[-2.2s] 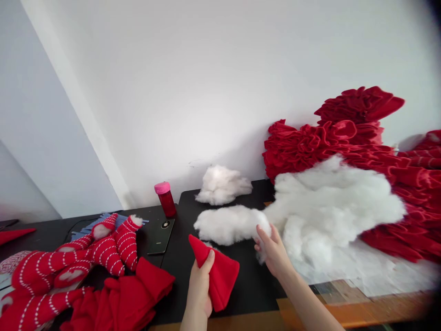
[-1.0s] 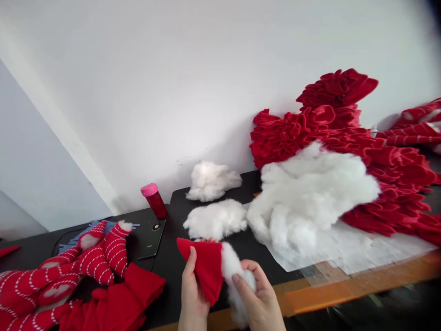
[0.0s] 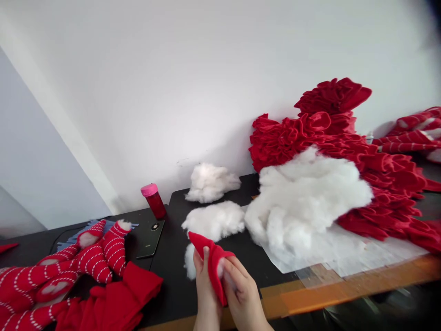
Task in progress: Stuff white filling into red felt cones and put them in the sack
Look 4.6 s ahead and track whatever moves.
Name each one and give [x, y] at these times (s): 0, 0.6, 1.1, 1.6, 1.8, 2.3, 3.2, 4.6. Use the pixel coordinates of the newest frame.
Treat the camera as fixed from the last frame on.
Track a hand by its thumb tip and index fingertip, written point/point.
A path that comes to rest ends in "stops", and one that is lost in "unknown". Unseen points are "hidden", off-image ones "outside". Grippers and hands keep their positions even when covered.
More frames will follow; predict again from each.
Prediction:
red felt cone: [212, 262] [218, 259] [217, 275] [219, 282] [204, 276] [212, 278] [196, 291] [196, 281]
first tuft of white filling: [222, 269] hidden hidden hidden [223, 289] hidden hidden hidden
left hand: [206, 246]/[203, 243] [228, 278]/[221, 284] [208, 251]/[205, 247] [212, 263]/[221, 256] [204, 258]/[214, 254] [203, 262]/[213, 253] [194, 275]/[198, 271] [186, 274]/[200, 256]
right hand: [225, 273]/[213, 268] [221, 276]/[215, 273] [211, 291]/[200, 272] [203, 282]/[190, 267] [231, 299]/[216, 275] [223, 309]/[209, 296] unknown

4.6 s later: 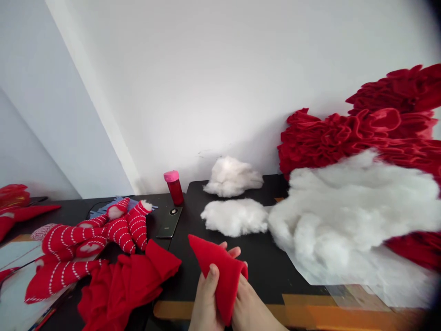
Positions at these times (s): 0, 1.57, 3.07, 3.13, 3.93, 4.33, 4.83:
red felt cone: [220, 271] [222, 276] [214, 235] [215, 235] [250, 252] [223, 241] [226, 247]
oblong clump of white filling: [234, 216] [234, 216] [243, 218] [244, 219] [233, 231] [236, 220] [236, 220]
second tuft of white filling: hidden hidden hidden hidden [258, 219] [296, 217] [249, 262]
left hand: [212, 262]/[224, 248] [211, 264]/[214, 251] [210, 225]/[219, 221] [213, 225]/[221, 222] [256, 247]/[253, 239] [222, 230]/[226, 227] [222, 240]/[233, 231]
right hand: [218, 289]/[200, 266] [222, 310]/[208, 284] [229, 238]/[229, 245] [231, 237]/[231, 243] [255, 211]/[251, 213] [314, 199]/[307, 201] [250, 272]/[248, 256]

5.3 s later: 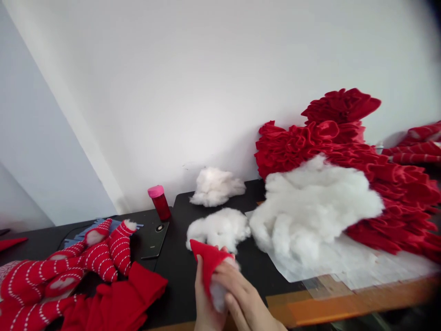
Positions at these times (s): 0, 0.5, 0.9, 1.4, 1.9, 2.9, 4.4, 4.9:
red felt cone: [209, 262] [223, 254] [220, 263] [221, 266] [213, 253] [218, 265] [215, 273] [207, 263]
second tuft of white filling: [220, 292] [233, 274] [228, 289] [226, 286] [227, 272] [224, 294] [223, 298] [214, 273]
left hand: [204, 255]/[221, 252] [221, 271]/[211, 257] [209, 275]/[208, 271] [217, 276]/[213, 268] [215, 277]/[213, 262] [204, 278]/[205, 277] [202, 288]/[206, 277] [200, 275]/[195, 265]
right hand: [226, 290]/[215, 273] [240, 276]/[234, 256] [245, 278]/[236, 265] [229, 278]/[230, 269] [232, 275]/[219, 256] [235, 279]/[233, 273] [230, 283]/[224, 274] [226, 291]/[215, 270]

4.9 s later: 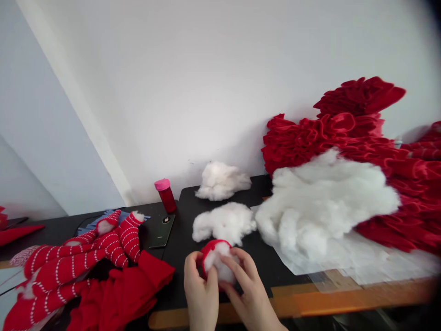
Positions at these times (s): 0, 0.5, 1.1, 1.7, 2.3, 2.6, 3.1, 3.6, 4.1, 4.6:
red felt cone: [214, 255] [212, 249] [212, 251] [206, 251] [207, 256] [207, 265] [202, 264] [212, 266] [210, 268] [217, 268]
second tuft of white filling: [221, 264] [225, 259] [225, 264] [223, 262] [219, 266] [215, 287] [211, 273] [217, 283] [219, 280] hidden
small scrap of white filling: hidden hidden [226, 270] [258, 234] [255, 237] stops
left hand: [207, 265]/[202, 256] [214, 272]/[224, 249] [216, 266]/[225, 261] [211, 272]/[217, 255] [202, 270]/[202, 265] [199, 283]/[199, 275] [197, 277]/[194, 271] [209, 286]/[202, 273] [198, 283]/[201, 274] [207, 293]/[211, 277]
right hand: [233, 281]/[222, 261] [232, 267]/[224, 268] [224, 267]/[224, 270] [249, 248]/[244, 239] [218, 267]/[220, 246] [220, 269]/[213, 258] [219, 283]/[214, 265] [224, 267]/[222, 274] [230, 277]/[224, 276] [230, 287]/[222, 289]

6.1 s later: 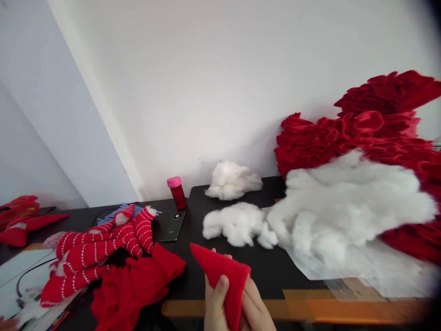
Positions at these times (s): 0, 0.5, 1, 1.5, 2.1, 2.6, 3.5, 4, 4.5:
red felt cone: hidden [225, 283] [226, 278] [216, 278] [227, 267] [232, 261] [234, 267] [229, 270] [231, 270]
second tuft of white filling: hidden hidden hidden [223, 301] [236, 279] [239, 275] [234, 282] [239, 281] [239, 284]
right hand: [229, 305]/[224, 275] [238, 304]/[232, 275] [241, 302]/[230, 280] [239, 297]/[231, 291] [242, 283]/[236, 273] [241, 274]/[236, 265] [241, 273]/[231, 270] [248, 260]/[240, 260] [240, 271]/[230, 269]

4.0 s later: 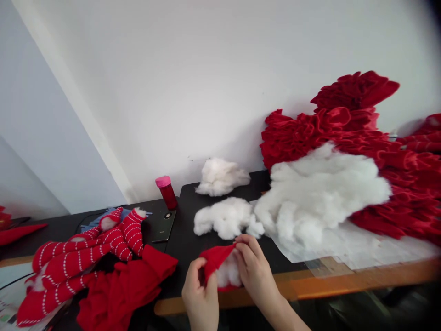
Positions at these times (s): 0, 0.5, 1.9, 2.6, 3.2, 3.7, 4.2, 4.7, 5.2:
red felt cone: [219, 263] [221, 262] [216, 276] [209, 277] [218, 281] [217, 281] [223, 275] [250, 296] [236, 290]
second tuft of white filling: [229, 272] [229, 275] [224, 294] [227, 287] hidden hidden hidden hidden [254, 312]
left hand: [211, 270]/[208, 262] [220, 270]/[216, 263] [200, 286]/[202, 278] [200, 266]/[201, 256] [210, 278]/[210, 260] [216, 274]/[204, 259] [228, 263]/[224, 258] [249, 288]/[226, 260] [227, 280]/[225, 260]
right hand: [237, 251]/[229, 252] [230, 262]/[220, 262] [238, 279]/[224, 272] [238, 282]/[234, 275] [233, 291]/[224, 268] [242, 294]/[237, 274] [253, 283]/[243, 267] [268, 292]/[265, 280] [267, 309]/[258, 291]

